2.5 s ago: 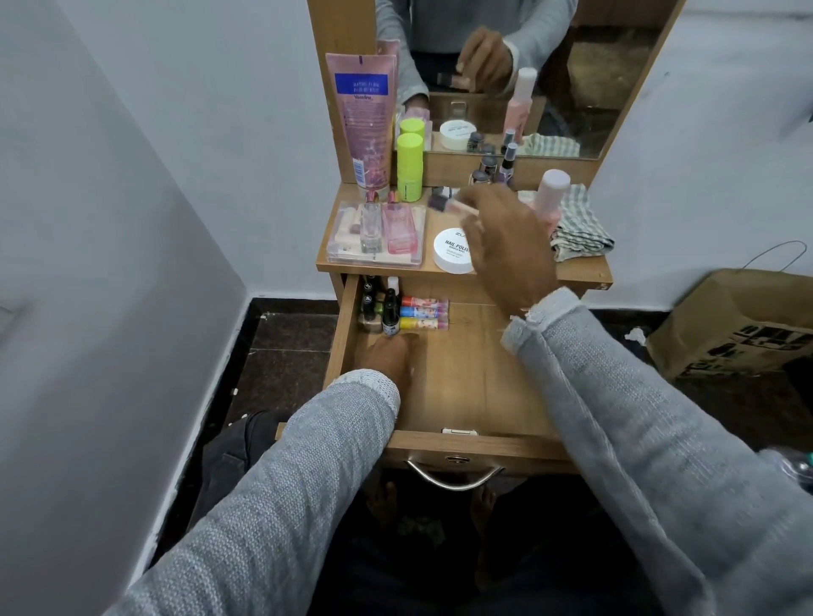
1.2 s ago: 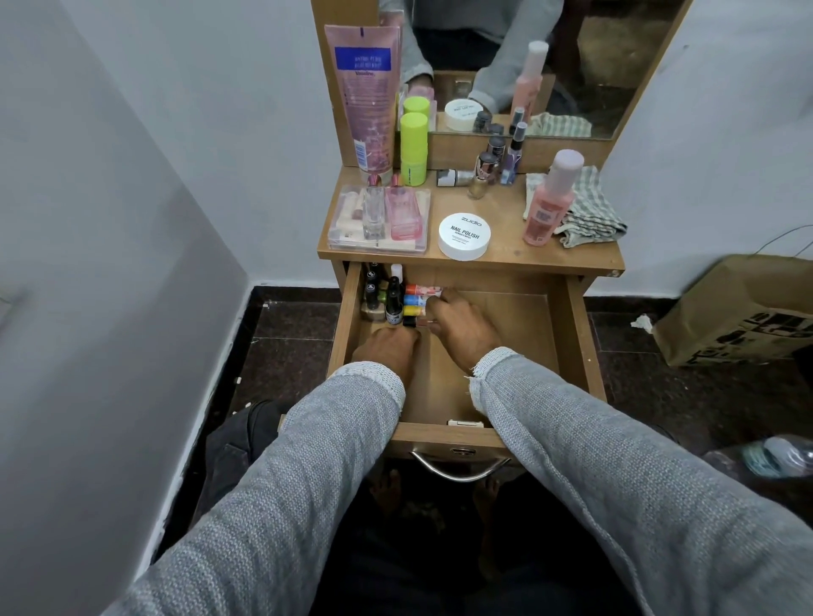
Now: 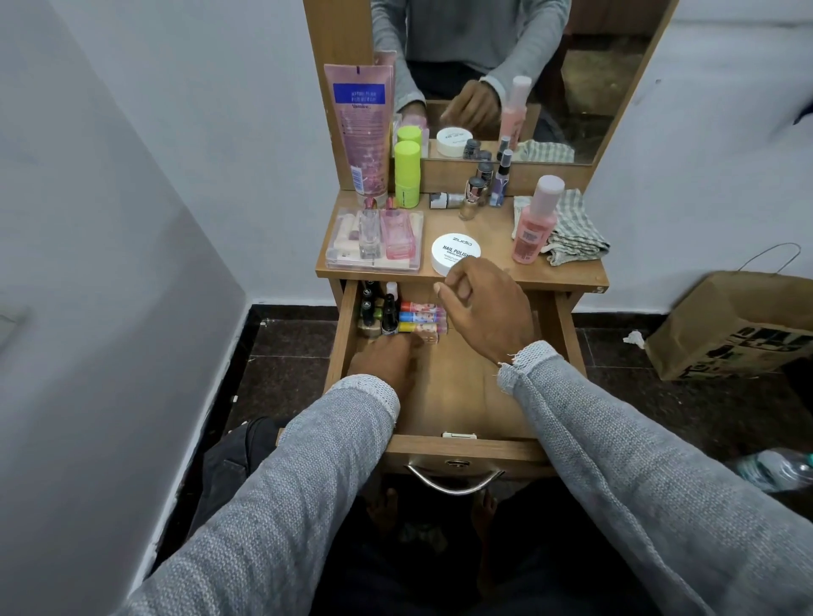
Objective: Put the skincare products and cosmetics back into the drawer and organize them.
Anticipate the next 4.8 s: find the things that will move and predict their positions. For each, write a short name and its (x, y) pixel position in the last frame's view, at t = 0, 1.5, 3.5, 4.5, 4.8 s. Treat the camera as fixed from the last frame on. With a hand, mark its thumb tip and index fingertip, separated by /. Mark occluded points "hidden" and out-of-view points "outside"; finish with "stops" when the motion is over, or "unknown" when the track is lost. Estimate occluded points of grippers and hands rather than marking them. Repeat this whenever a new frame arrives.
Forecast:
slim clear perfume bottle: (370, 231) (370, 220) (381, 230) (405, 278) (451, 338)
pink perfume bottle: (398, 231) (394, 221) (405, 231) (442, 279) (485, 342)
left hand: (411, 361)/(418, 340) (379, 234)/(365, 254) (387, 269)/(384, 229) (421, 328)/(404, 255) (458, 383)/(451, 320)
right hand: (440, 286)/(452, 286) (388, 234)/(409, 226) (385, 268)/(401, 201) (429, 328)/(425, 212) (473, 391)/(468, 284)

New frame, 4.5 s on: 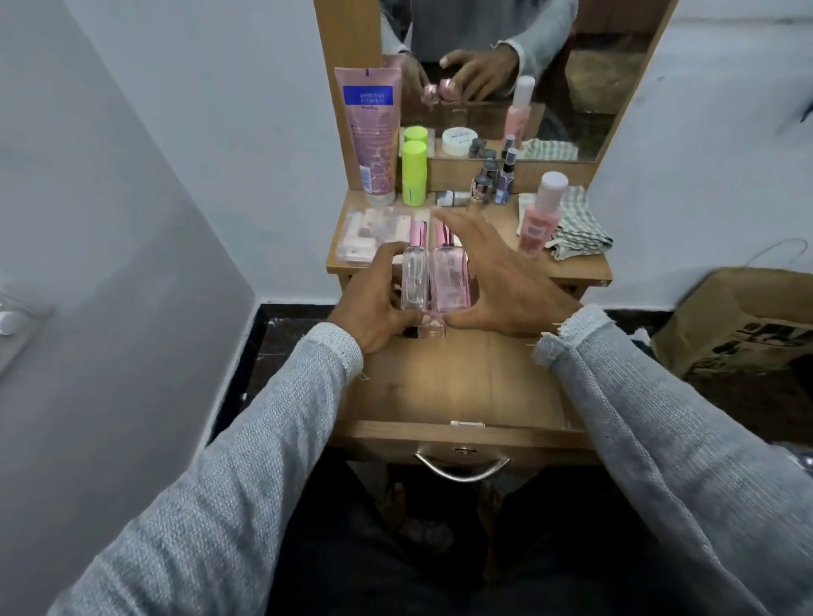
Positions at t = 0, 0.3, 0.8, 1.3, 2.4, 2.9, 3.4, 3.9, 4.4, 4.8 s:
slim clear perfume bottle: (414, 273) (472, 341) (493, 356) (490, 357) (489, 362) (469, 366) stops
pink perfume bottle: (450, 273) (505, 343) (519, 357) (513, 359) (509, 362) (491, 364) stops
clear plastic box of cosmetics: (375, 238) (375, 238) (375, 238) (375, 238) (375, 238) (385, 237) (384, 239) (382, 263) (408, 316) (434, 361)
left hand: (429, 322)/(412, 251) (465, 375)/(458, 315) (484, 399)/(471, 348) (481, 397)/(463, 348) (478, 392)/(460, 341) (358, 227)/(343, 216) (358, 245)/(343, 257) (347, 279)/(334, 269) (370, 333)/(364, 308) (404, 370)/(402, 356)
right hand: (437, 321)/(433, 209) (480, 383)/(475, 279) (486, 394)/(486, 302) (487, 397)/(486, 314) (482, 402)/(484, 310) (409, 264)/(422, 216) (405, 267)/(420, 238) (413, 306)/(423, 260) (440, 344)/(454, 303) (471, 366)/(481, 351)

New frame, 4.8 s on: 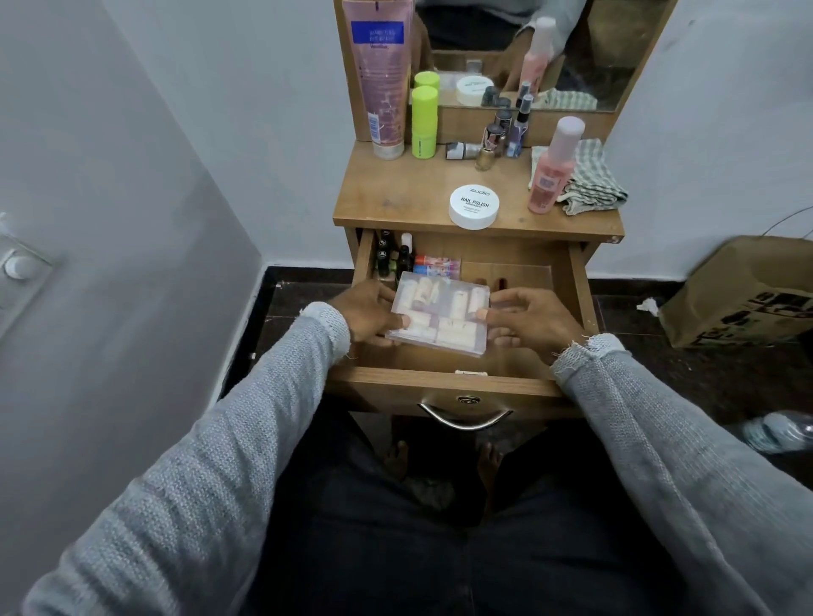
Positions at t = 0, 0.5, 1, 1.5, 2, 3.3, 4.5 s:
slim clear perfume bottle: (480, 285) (480, 285) (480, 285) (480, 285) (480, 285) (480, 285) (478, 323)
pink perfume bottle: (503, 285) (503, 285) (503, 285) (503, 285) (503, 285) (506, 312) (497, 325)
clear plastic box of cosmetics: (440, 314) (426, 324) (422, 325) (421, 324) (418, 325) (408, 321) (414, 307)
left hand: (409, 321)/(408, 307) (416, 354)/(383, 302) (393, 332)/(388, 315) (395, 334)/(396, 313) (396, 338)/(401, 301) (440, 353)/(446, 298) (470, 357)/(471, 296)
right hand: (477, 319)/(487, 306) (450, 327)/(458, 317) (446, 336)/(453, 331) (434, 355)/(449, 336) (433, 361)/(443, 336) (497, 309)/(504, 291) (486, 358)/(481, 304)

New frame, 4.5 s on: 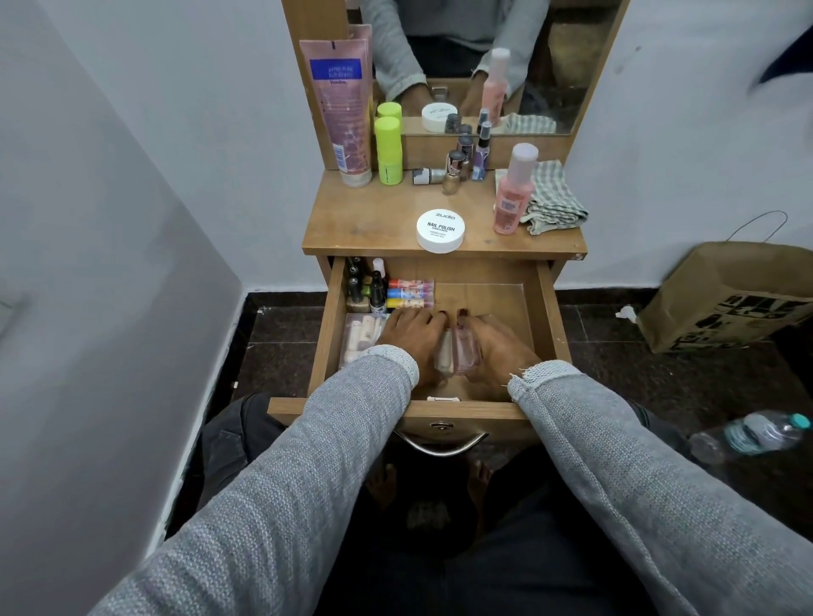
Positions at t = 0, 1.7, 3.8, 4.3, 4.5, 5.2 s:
nail polish with white-labelled cap: (428, 175) (432, 180) (410, 189) (411, 188) (411, 189) (400, 187)
gold nail polish with patterned cap: (452, 173) (452, 173) (427, 184) (429, 185) (428, 183) (417, 178)
pale nail polish with black cap: (465, 154) (456, 165) hidden hidden hidden (440, 144)
left hand: (445, 378)/(444, 317) (418, 178)/(432, 168) (423, 207)/(412, 181) (431, 210)/(416, 182) (428, 206)/(418, 185) (422, 203)/(410, 184)
right hand: (461, 379)/(454, 324) (464, 155)/(457, 149) unknown

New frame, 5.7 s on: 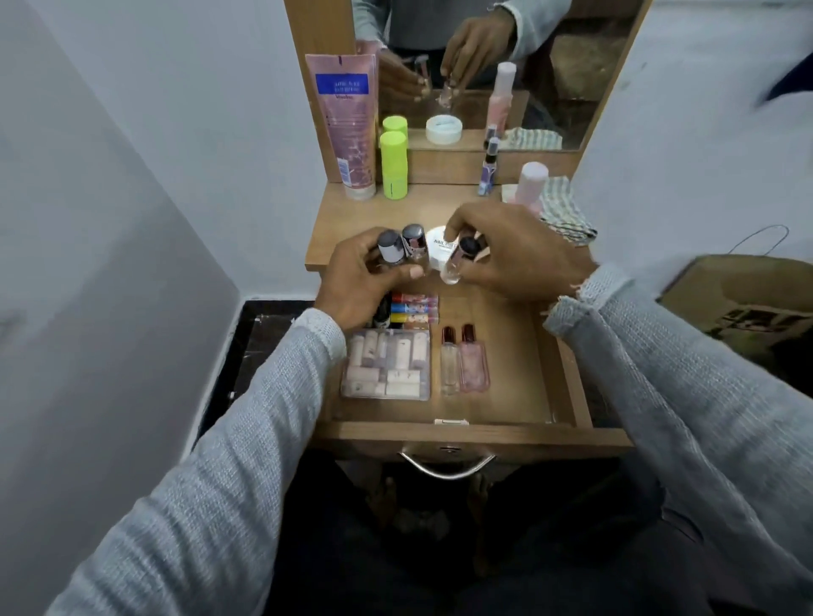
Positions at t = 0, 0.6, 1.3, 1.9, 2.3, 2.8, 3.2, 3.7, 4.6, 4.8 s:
nail polish with white-labelled cap: (393, 250) (438, 297) (458, 297) (456, 297) (452, 294) stops
gold nail polish with patterned cap: (415, 245) (455, 297) (473, 300) (472, 297) (469, 294) stops
pale nail polish with black cap: (459, 260) (480, 309) (491, 300) (488, 300) (485, 297) (484, 297) (485, 297) (489, 296) (467, 306) (463, 307)
left hand: (420, 273)/(405, 252) (457, 318)/(451, 295) (470, 316)/(469, 296) (456, 314)/(455, 287) (453, 308)/(445, 293) (453, 304)/(443, 293) (446, 302)/(439, 296) (450, 299)/(443, 295) (429, 307)/(441, 295) (429, 310)/(443, 298)
right hand: (451, 266)/(449, 241) (472, 321)/(472, 302) (483, 308)/(481, 287) (469, 309)/(475, 292) (468, 306)/(477, 291) (470, 304)/(482, 295) (463, 309)/(476, 297) (475, 308)/(485, 301) (460, 320)/(461, 301) (458, 327)/(461, 303)

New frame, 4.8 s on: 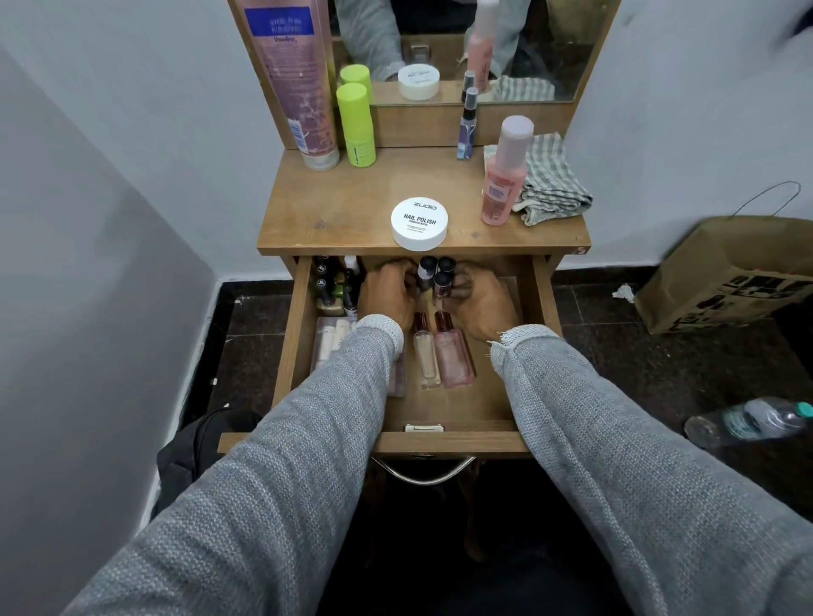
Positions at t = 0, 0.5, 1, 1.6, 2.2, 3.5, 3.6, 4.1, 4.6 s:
left hand: (406, 292)/(421, 278) (408, 296)/(417, 270) (433, 303)/(415, 274) (430, 303)/(411, 271) (432, 390)/(421, 321) (427, 388)/(426, 321) (429, 390)/(428, 322) (436, 391)/(426, 321) (425, 210)/(408, 177)
right hand: (438, 309)/(442, 282) (435, 308)/(443, 280) (440, 304)/(441, 283) (458, 318)/(464, 310) (458, 393)/(447, 338) (456, 397)/(448, 337) (458, 398)/(451, 336) (439, 398)/(449, 329) (455, 56)/(460, 60)

